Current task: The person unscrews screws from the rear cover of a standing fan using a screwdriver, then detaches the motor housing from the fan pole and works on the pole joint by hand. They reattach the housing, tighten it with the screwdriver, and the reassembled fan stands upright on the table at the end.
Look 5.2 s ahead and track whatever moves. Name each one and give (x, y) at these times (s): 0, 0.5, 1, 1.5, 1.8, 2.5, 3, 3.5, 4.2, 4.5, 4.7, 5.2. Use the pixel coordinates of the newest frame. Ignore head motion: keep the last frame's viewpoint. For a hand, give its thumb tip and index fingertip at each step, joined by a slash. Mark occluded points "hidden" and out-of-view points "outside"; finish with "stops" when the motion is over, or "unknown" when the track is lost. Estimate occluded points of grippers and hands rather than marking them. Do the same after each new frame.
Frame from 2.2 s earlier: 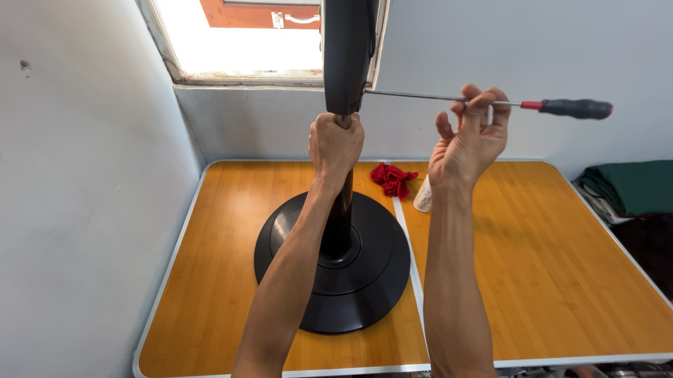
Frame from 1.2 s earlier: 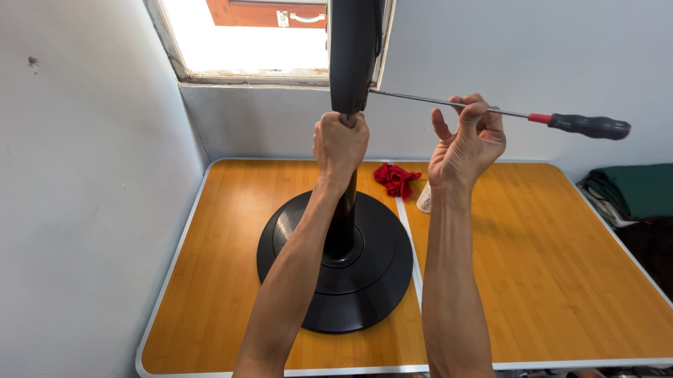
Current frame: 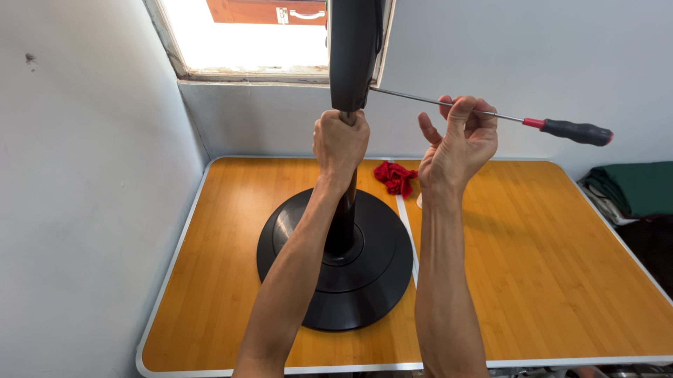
black standing fan with purple blades: (350, 87) (349, 87) (350, 88) (350, 89) (350, 88) (352, 85) (349, 85) (350, 88) (344, 105) (344, 111) (342, 102) (317, 89)
long screwdriver with black and red handle: (506, 118) (504, 120) (503, 119) (470, 99) (391, 185) (396, 208) (392, 202) stops
left hand: (360, 112)/(358, 138) (360, 112)/(358, 138) (360, 112)/(356, 137) (360, 111)/(358, 135) (360, 111)/(357, 137) (359, 109)/(358, 135) (358, 111)/(358, 133) (368, 124)/(348, 106) (351, 138)/(352, 117) (363, 163)/(356, 160) (362, 150)/(349, 154) (348, 126)/(317, 127)
right hand: (465, 97)/(464, 105) (452, 102)/(459, 100) (443, 95)/(451, 100) (441, 132)/(436, 124) (402, 201)/(399, 197) (405, 218)/(407, 215) (324, 1)/outside outside (322, 43)/(347, 26) (321, 46)/(341, 25) (321, 35)/(342, 7) (326, 23)/(318, 12)

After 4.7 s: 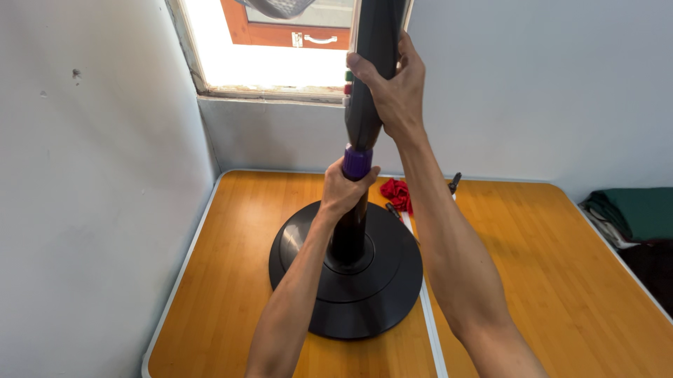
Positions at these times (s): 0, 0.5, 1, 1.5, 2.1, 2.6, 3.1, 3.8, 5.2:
black standing fan with purple blades: (363, 123) (336, 110) (348, 109) (353, 103) (353, 104) (354, 104) (352, 90) (354, 91) (372, 70)
left hand: (378, 170)/(365, 173) (366, 146)/(334, 146) (365, 148)/(339, 136) (372, 136)/(329, 105) (368, 117)/(336, 85) (365, 122)/(335, 86) (352, 132)/(338, 108) (344, 127)/(330, 114) (333, 123)/(306, 94)
right hand: (349, 61)/(368, 36) (352, 49)/(344, 39) (380, 41)/(365, 33) (380, 40)/(370, 22) (376, 45)/(367, 24) (371, 59)/(362, 47) (364, 114)/(356, 114) (352, 121)/(356, 109) (372, 158)/(375, 104)

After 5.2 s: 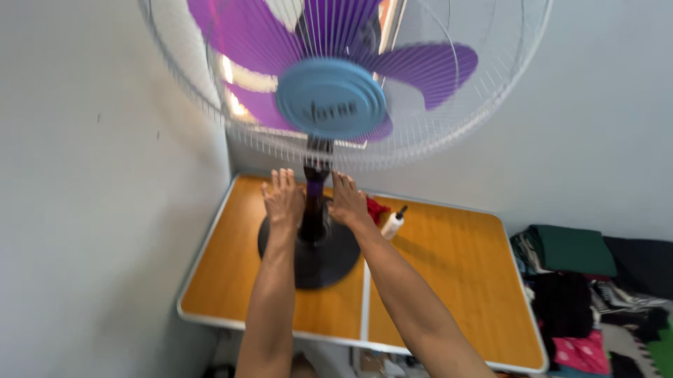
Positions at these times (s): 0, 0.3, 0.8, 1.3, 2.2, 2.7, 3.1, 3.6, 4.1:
left hand: (302, 182)/(288, 161) (299, 219)/(283, 200) (309, 250)/(292, 231) (295, 249)/(280, 232) (283, 247)/(265, 224) (267, 267)/(247, 243) (247, 299)/(228, 270) (231, 290)/(213, 261) (228, 293)/(210, 265)
right hand: (327, 202)/(334, 167) (340, 227)/(347, 189) (356, 254)/(361, 212) (359, 248)/(366, 207) (359, 249)/(368, 212) (351, 259)/(367, 226) (352, 287)/(373, 253) (363, 287)/(385, 252) (368, 288)/(389, 254)

